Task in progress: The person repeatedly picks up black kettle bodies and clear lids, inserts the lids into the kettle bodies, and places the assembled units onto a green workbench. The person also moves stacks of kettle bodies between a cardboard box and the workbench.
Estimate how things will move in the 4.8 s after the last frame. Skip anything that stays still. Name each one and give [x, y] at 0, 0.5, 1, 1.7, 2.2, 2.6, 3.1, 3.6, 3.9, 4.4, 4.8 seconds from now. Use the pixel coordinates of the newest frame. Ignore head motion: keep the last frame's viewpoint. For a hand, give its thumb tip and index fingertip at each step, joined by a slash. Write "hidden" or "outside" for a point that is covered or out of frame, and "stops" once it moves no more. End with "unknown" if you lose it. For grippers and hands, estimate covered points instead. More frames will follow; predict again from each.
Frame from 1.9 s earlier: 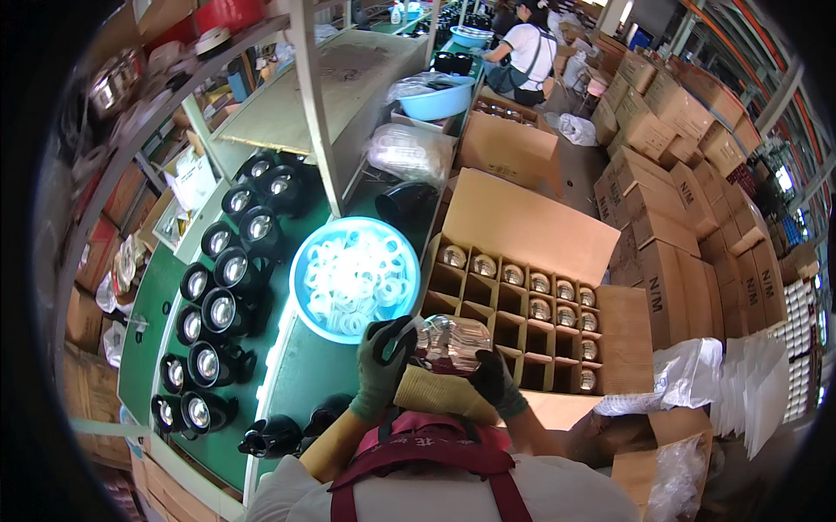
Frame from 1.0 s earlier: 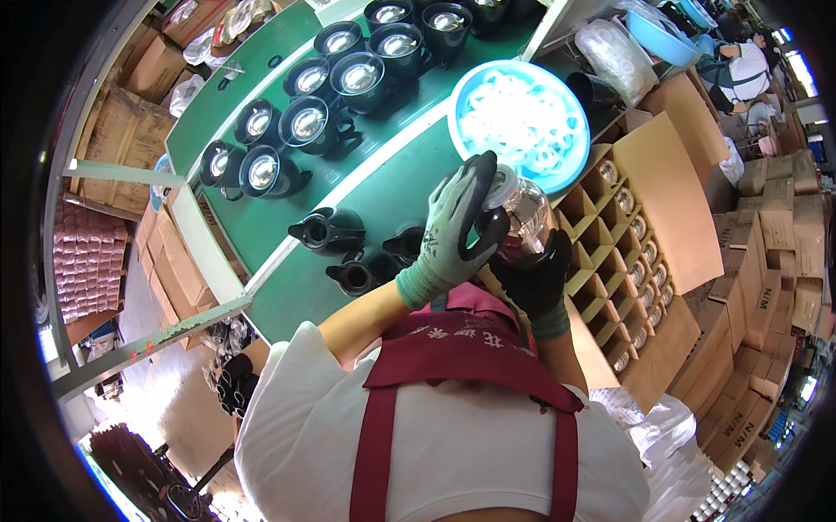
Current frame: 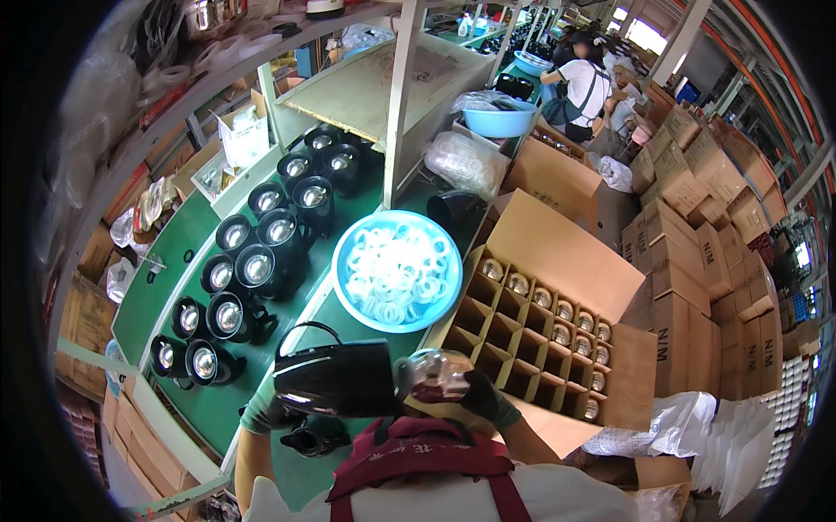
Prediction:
black kettle body: [334, 378] [388, 401] [243, 420] [185, 398] [193, 393] stops
black kettle body: [317, 436] [317, 436] hidden hidden [295, 378] [348, 351] stops
silver glass liner: [436, 376] hidden hidden [182, 397] [185, 390] stops
silver glass liner: [592, 408] [592, 408] [592, 408] [592, 408] [592, 408] [587, 403] [588, 416] [595, 402] [529, 358] [523, 362] [494, 353]
translucent white ring: hidden hidden hidden hidden hidden hidden hidden [406, 295] [487, 330] [487, 334] [453, 331]
left hand: [313, 398]/[320, 369] [336, 415]/[333, 376] [239, 448]/[220, 431] [279, 472]/[264, 464] [274, 371]/[269, 358] [327, 339]/[321, 322] [390, 302]/[386, 293] [419, 301]/[414, 293] [478, 338]/[485, 327] [473, 356]/[476, 332] [443, 346]/[439, 322]
right hand: [454, 372]/[435, 363] [424, 396]/[411, 362] [272, 432]/[242, 404] [220, 429]/[200, 418] [470, 355]/[471, 348] [581, 401]/[596, 394] [573, 418]/[589, 405] [583, 413]/[613, 396] [536, 375]/[537, 357] [501, 392]/[538, 370] [490, 385]/[524, 348]

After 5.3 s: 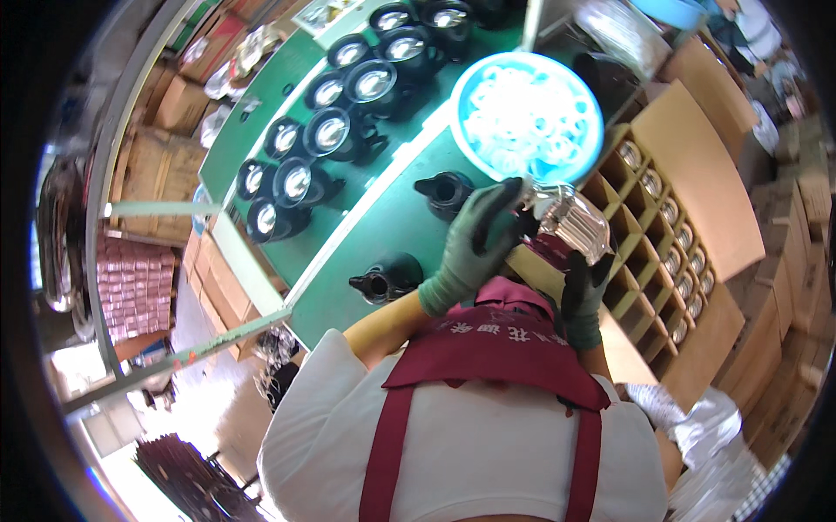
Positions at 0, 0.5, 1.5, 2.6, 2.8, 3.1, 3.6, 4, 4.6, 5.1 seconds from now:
black kettle body: [447, 194] [476, 203] [479, 233] [423, 153] stops
black kettle body: [389, 278] [389, 278] [389, 278] [402, 280] [401, 254] [397, 248] stops
silver glass liner: [570, 224] [565, 229] hidden [419, 152] stops
silver glass liner: [694, 307] [694, 307] [694, 307] [694, 307] [694, 307] [694, 307] [668, 330] [669, 334] [667, 331] [690, 336]
translucent white ring: [526, 194] [567, 179] hidden hidden hidden hidden hidden hidden hidden hidden
translucent white ring: hidden hidden hidden hidden hidden hidden hidden hidden [498, 170] [537, 167]
left hand: [519, 233]/[510, 183] [481, 177]/[475, 153] [428, 251]/[418, 214] [383, 282]/[382, 258] [380, 258]/[380, 232] [396, 213]/[392, 190] [545, 169]/[549, 154] [538, 169]/[529, 158] [511, 175]/[501, 170] [545, 169]/[544, 171]
right hand: [574, 256]/[593, 225] [547, 233]/[534, 217] [461, 225]/[457, 197] [424, 193]/[415, 172] [449, 206]/[448, 178] [641, 273]/[655, 266] [662, 334]/[673, 334] [647, 340]/[670, 331] [652, 330]/[672, 324] [676, 337]/[705, 341]

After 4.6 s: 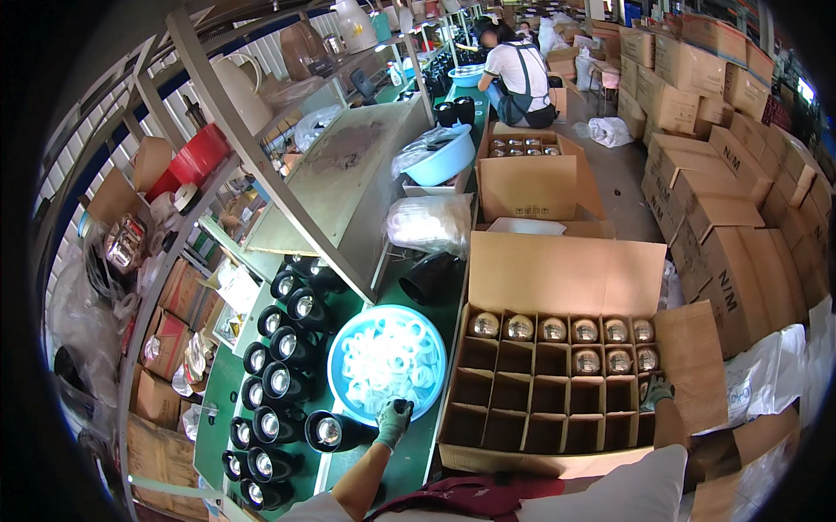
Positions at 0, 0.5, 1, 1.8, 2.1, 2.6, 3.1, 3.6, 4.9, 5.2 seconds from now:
black kettle body: [367, 494] [367, 494] [367, 494] [367, 494] [367, 494] [376, 474] [354, 486] [367, 478] [332, 466] [322, 473]
silver glass liner: [649, 390] [654, 386] [449, 422] [386, 436] [372, 448] [377, 450] [364, 477] hidden [322, 472] [313, 477]
translucent white ring: [401, 406] [408, 396] [403, 420] [362, 428] [342, 452] [370, 429] [351, 471] hidden hidden hidden
left hand: [411, 404]/[404, 403] [411, 395]/[417, 394] [398, 439]/[394, 424] [357, 439]/[353, 424] [352, 463]/[322, 444] [350, 486]/[338, 478] outside/[335, 521] outside/[330, 509] outside outside
right hand: [638, 401]/[655, 375] [646, 397]/[676, 369] [504, 433]/[501, 415] [428, 430]/[419, 415] [421, 442]/[419, 418] [379, 460]/[374, 442] [343, 489]/[331, 472] [338, 495]/[323, 478] [342, 490]/[331, 487] [347, 489]/[324, 482]

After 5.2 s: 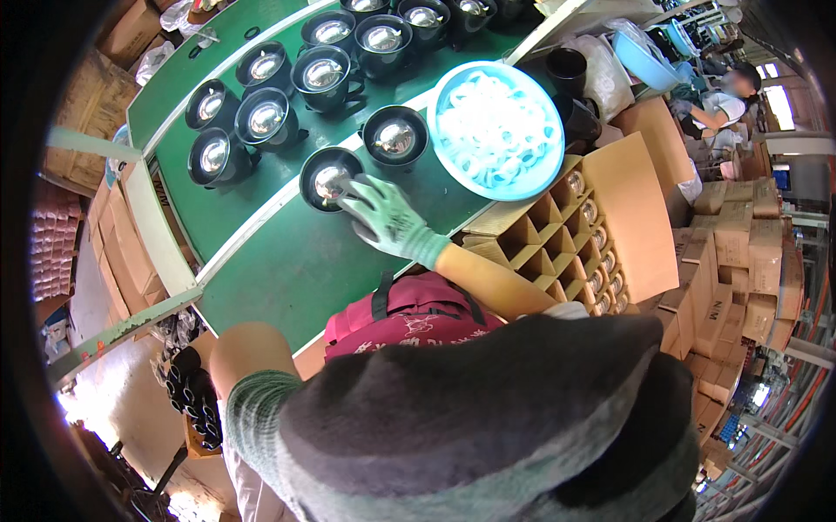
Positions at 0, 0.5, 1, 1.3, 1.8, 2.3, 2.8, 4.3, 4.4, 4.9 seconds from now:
black kettle body: [566, 73] [566, 73] [566, 73] [554, 81] [596, 73] [509, 109] [502, 114] [502, 114] [502, 114] [484, 112]
black kettle body: [580, 124] [590, 117] [590, 130] [547, 155] [523, 160] stops
silver glass liner: [596, 283] [596, 283] [596, 283] [596, 283] [593, 283] [591, 284] [592, 281] [549, 257] [548, 256] [566, 259]
translucent white ring: hidden hidden hidden hidden hidden hidden hidden [529, 239] [536, 238] [555, 234]
left hand: [488, 442]/[555, 418] [486, 204]/[512, 189] [527, 97]/[532, 71] [519, 93]/[537, 77] [550, 50]/[566, 36] [458, 95]/[469, 80] [507, 117]/[502, 105] [519, 230]/[523, 195] [538, 263]/[563, 213] [466, 93]/[449, 73]
right hand: [363, 223]/[348, 198] [575, 140]/[597, 118] [590, 150]/[606, 133] [529, 196]/[557, 169] [579, 274]/[596, 276] [569, 296]/[592, 282] [581, 280]/[595, 278] [492, 283]/[531, 268] [485, 284]/[521, 267] [519, 275]/[525, 255]

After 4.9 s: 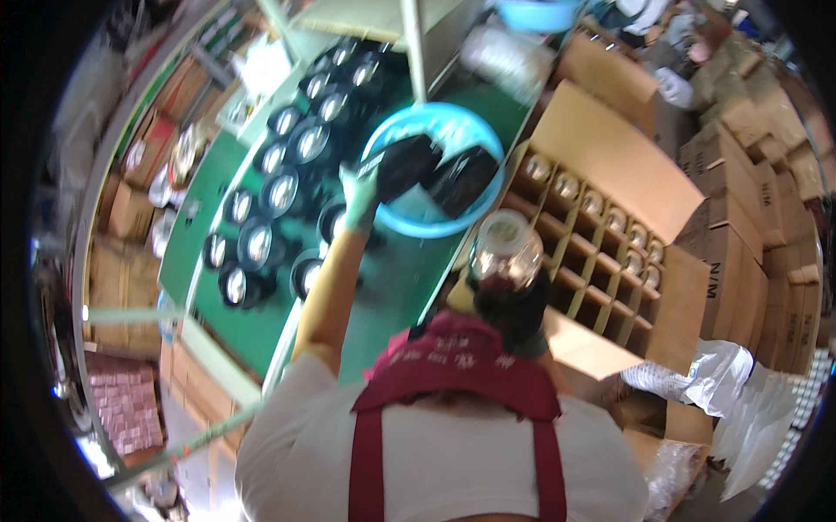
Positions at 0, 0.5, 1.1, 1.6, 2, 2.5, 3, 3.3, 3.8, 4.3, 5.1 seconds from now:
black kettle body: [402, 167] [350, 277] [435, 328] [423, 338] [380, 363] [281, 411] [281, 408] [291, 401] [294, 390] [297, 364] [300, 322]
silver glass liner: [507, 253] [490, 264] hidden hidden hidden hidden hidden hidden hidden hidden [298, 322]
translucent white ring: [504, 234] [467, 243] hidden hidden hidden hidden hidden hidden hidden hidden hidden
left hand: [380, 162]/[362, 153] [385, 287]/[394, 266] [368, 370]/[382, 314] [375, 355]/[382, 306] [345, 381]/[334, 337] [298, 413]/[263, 382] [300, 411]/[260, 378] [305, 403]/[272, 374] [319, 403]/[287, 384] [337, 393]/[328, 386] [374, 282]/[374, 263]
right hand: [485, 288]/[492, 266] [513, 272]/[485, 263] [479, 301]/[455, 291] [461, 302]/[443, 285] [437, 313]/[420, 294] unknown

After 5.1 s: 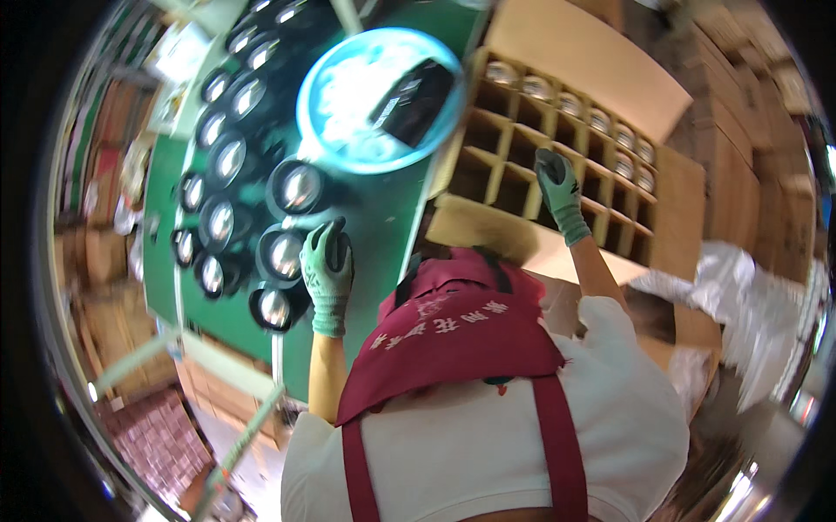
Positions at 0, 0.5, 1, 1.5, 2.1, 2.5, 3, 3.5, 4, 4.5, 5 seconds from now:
black kettle body: [414, 103] [414, 103] [414, 103] [414, 103] [414, 103] [414, 103] [409, 99] [401, 82] [443, 202] [436, 249] [448, 271]
silver glass liner: [623, 166] [614, 159] [613, 160] [572, 171] [490, 210] [479, 230] [547, 199] [561, 202] hidden hidden hidden
translucent white ring: hidden hidden [356, 184] [411, 164] [426, 202] [441, 201] [503, 165] [525, 161] hidden hidden hidden
left hand: [340, 245]/[334, 224] [371, 155]/[348, 139] [368, 183]/[359, 177] [419, 168]/[408, 156] [438, 230]/[412, 202] [454, 226]/[431, 184] [433, 110]/[412, 73] [353, 89]/[353, 81] [336, 230]/[358, 187] [380, 282]/[385, 228] [374, 325]/[364, 262]
right hand: [533, 169]/[537, 155] [598, 168]/[619, 155] [597, 174]/[617, 156] [585, 193]/[589, 167] [518, 230]/[518, 217] [470, 253]/[511, 209] [516, 224]/[520, 198] [542, 228]/[534, 198] [480, 238]/[473, 201] [480, 258]/[463, 224] [497, 252]/[481, 220]

